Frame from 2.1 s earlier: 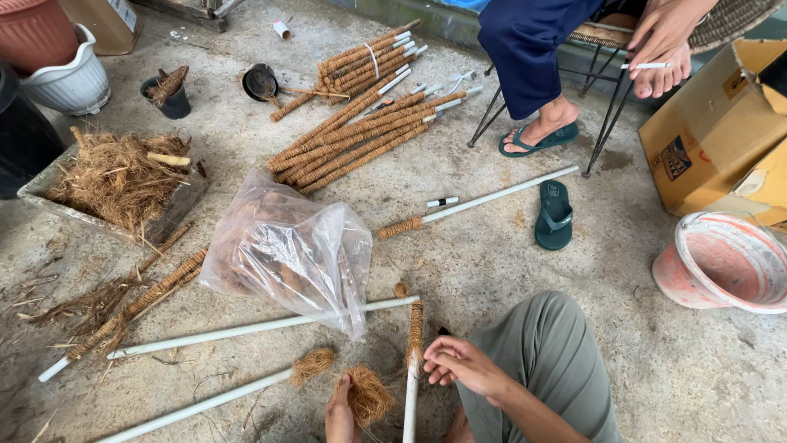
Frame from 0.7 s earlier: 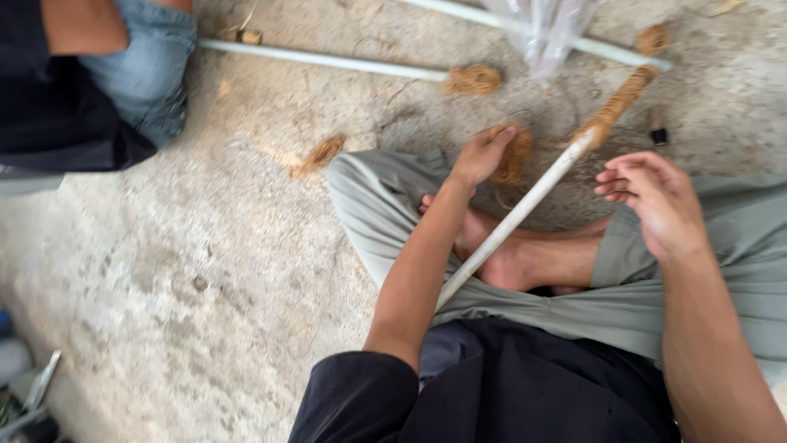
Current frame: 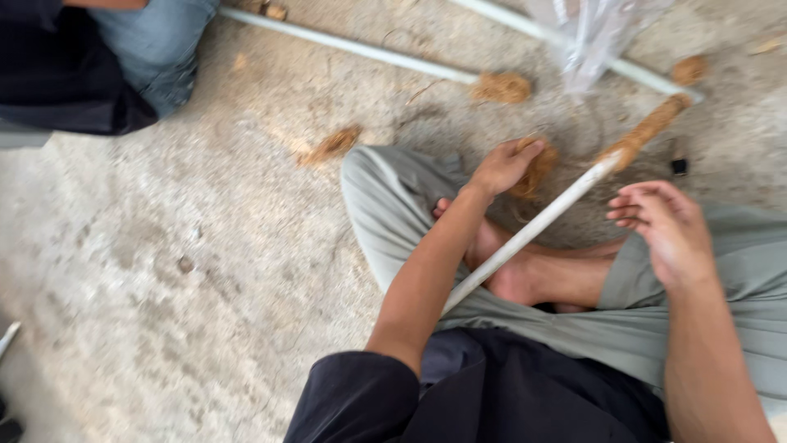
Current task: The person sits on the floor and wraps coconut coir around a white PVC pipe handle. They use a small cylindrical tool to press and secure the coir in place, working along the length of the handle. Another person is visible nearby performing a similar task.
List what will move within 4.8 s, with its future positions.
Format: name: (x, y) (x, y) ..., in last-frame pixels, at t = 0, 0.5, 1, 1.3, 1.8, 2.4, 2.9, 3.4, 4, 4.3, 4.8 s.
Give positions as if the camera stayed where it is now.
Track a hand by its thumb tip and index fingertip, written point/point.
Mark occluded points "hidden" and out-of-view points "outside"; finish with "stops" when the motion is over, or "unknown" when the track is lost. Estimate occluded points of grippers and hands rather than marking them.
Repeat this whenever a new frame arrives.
large clump of coconut coir: (535, 170) (530, 170) (527, 166) (526, 165) (529, 167) (530, 166) (528, 167) (527, 165) (518, 164) (509, 158) (504, 156)
left hand: (540, 143)/(540, 147) (533, 140)/(536, 148) (531, 139)/(530, 144) (532, 137)/(531, 145) (534, 140)/(528, 149) (533, 142)/(525, 144) (532, 144)/(522, 148) (532, 142)/(527, 146) (517, 136)/(522, 138) (517, 128)/(515, 129) (519, 121)/(520, 123)
right hand: (641, 192)/(629, 192) (636, 186)/(620, 188) (633, 184)/(617, 187) (632, 185)/(616, 188) (633, 190)/(620, 191) (633, 191)/(619, 192) (628, 192)/(614, 193) (628, 190)/(614, 191) (607, 179)/(594, 183) (604, 171)/(592, 178) (590, 176)/(580, 183)

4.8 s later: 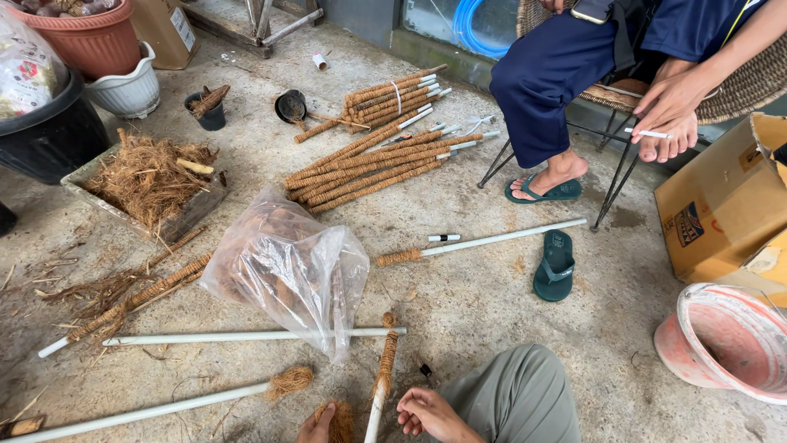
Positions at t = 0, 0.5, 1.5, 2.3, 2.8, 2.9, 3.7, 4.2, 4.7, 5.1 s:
large clump of coconut coir: (338, 421) (343, 427) (352, 410) (357, 391) (401, 390) (417, 395) (408, 424) (423, 385) (420, 390) (411, 392)
left hand: (335, 387)/(339, 387) (335, 397)/(332, 404) (342, 388)/(348, 386) (342, 373)/(339, 381) (400, 389)/(402, 378) (414, 396)/(417, 383) (403, 402)/(399, 391) (299, 390)/(301, 358) (312, 386)/(307, 356) (323, 413)/(316, 392)
right hand: (403, 401)/(401, 410) (406, 399)/(403, 409) (415, 386)/(411, 393) (430, 382)/(426, 386) (432, 411)/(426, 379) (420, 411)/(412, 383) (409, 440)/(398, 417) (424, 391)/(415, 379) (421, 396)/(412, 382) (410, 399)/(403, 383)

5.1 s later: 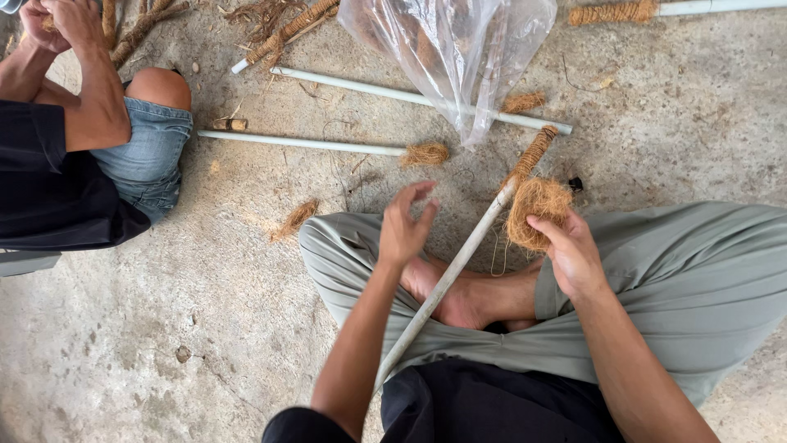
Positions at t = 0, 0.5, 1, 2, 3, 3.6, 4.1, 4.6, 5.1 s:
large clump of coconut coir: (539, 212) (508, 217) (497, 217) (497, 234) (505, 238) (514, 207) (507, 201) (582, 227) (539, 229)
left hand: (432, 203)/(429, 181) (492, 217)/(502, 223) (498, 221)/(511, 241) (496, 209)/(511, 199) (483, 199)/(513, 196) (468, 196)/(486, 167) (461, 193)/(472, 164) (537, 207)/(542, 173) (539, 240)/(504, 184)
right hand: (534, 219)/(532, 199) (519, 223)/(517, 198) (501, 222)/(494, 211) (501, 235)/(489, 229) (505, 247)/(505, 219) (484, 213)/(473, 193) (513, 198)/(498, 183) (580, 225)/(577, 199) (534, 231)/(528, 209)

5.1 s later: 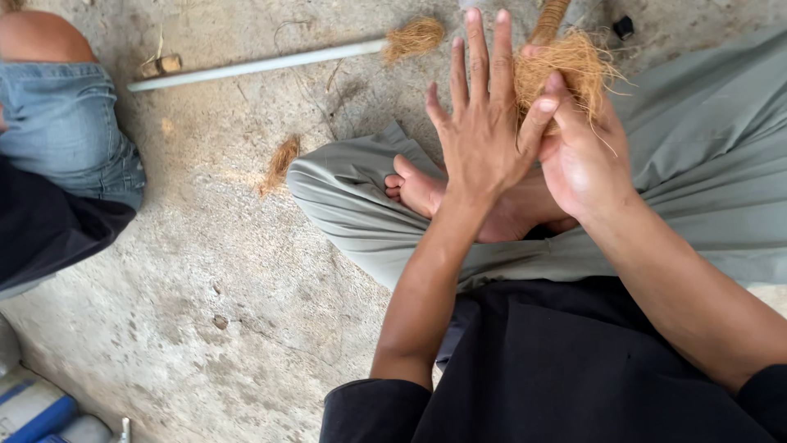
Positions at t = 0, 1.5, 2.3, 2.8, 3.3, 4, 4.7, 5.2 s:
white PVC pipe partly wrapped in coir: (548, 25) (548, 25) (548, 25) (548, 25) (548, 25) (548, 25) (548, 25) (496, 164)
large clump of coconut coir: (563, 80) (543, 139) (567, 148) (554, 158) (553, 153) (454, 86) (483, 85) (513, 79)
small spool of black thread: (622, 26) (622, 26) (622, 26) (622, 26) (622, 26) (622, 26) outside outside
left hand: (566, 97)/(500, 26) (536, 113)/(543, 66) (564, 147)/(558, 66) (540, 124)/(512, 76) (532, 122)/(545, 104) (422, 68)/(430, 66) (464, 61)/(465, 75) (492, 33)/(492, 52)
right hand: (557, 85)/(543, 55) (544, 125)/(521, 111) (560, 127)/(537, 122) (537, 148)/(525, 136) (533, 152)/(526, 141) (592, 66)/(656, 11) (546, 8)/(570, 33) (529, 14)/(536, 24)

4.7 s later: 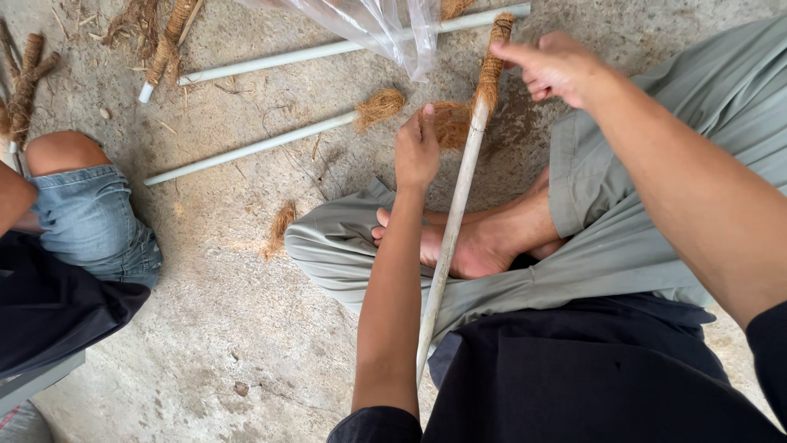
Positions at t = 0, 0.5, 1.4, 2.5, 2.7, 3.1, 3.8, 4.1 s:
white PVC pipe partly wrapped in coir: (460, 197) (455, 203) (441, 230) (452, 204) (453, 210) (482, 186) (449, 177) (449, 177)
large clump of coconut coir: (451, 124) (475, 118) (469, 185) (434, 215) (406, 185) (407, 161) (391, 126) (395, 125)
small spool of black thread: (533, 48) (508, 35) (483, 97) (485, 121) (501, 95) (557, 61) (521, 64) (480, 90)
left hand: (430, 107)/(434, 117) (447, 83)/(452, 97) (437, 156)/(448, 132) (492, 228)/(439, 137) (426, 197)/(430, 145) (359, 154)/(373, 134) (357, 140)/(370, 114) (370, 138)/(377, 112)
right hand: (495, 51)/(521, 69) (476, 63)/(485, 70) (452, 137)/(466, 130) (461, 136)/(450, 124) (479, 112)/(468, 102) (516, 68)/(522, 71) (517, 61)/(540, 38) (530, 109)/(537, 83)

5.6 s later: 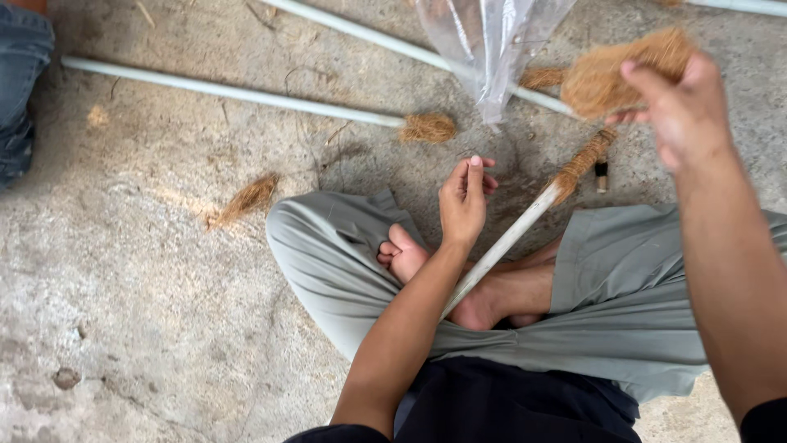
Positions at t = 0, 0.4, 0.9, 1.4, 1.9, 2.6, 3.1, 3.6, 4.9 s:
large clump of coconut coir: (621, 74) (639, 54) stops
small tuft of coconut coir: hidden hidden hidden hidden hidden (581, 160) (580, 174) (571, 184) (476, 172)
left hand: (477, 158)/(494, 165) (490, 156)/(503, 166) (500, 154)/(508, 167) (509, 154)/(517, 168) (507, 155)/(515, 166) (590, 180)/(571, 151) (586, 185)/(578, 156) (590, 203)/(588, 160) (475, 172)/(479, 173)
right hand: (630, 65)/(636, 51) (613, 58)/(630, 10) (525, 33)/(522, 13) outside (527, 13)/(533, 19) (582, 169)/(565, 152) (572, 184)/(564, 176) (565, 192)/(557, 187) (591, 125)/(587, 141)

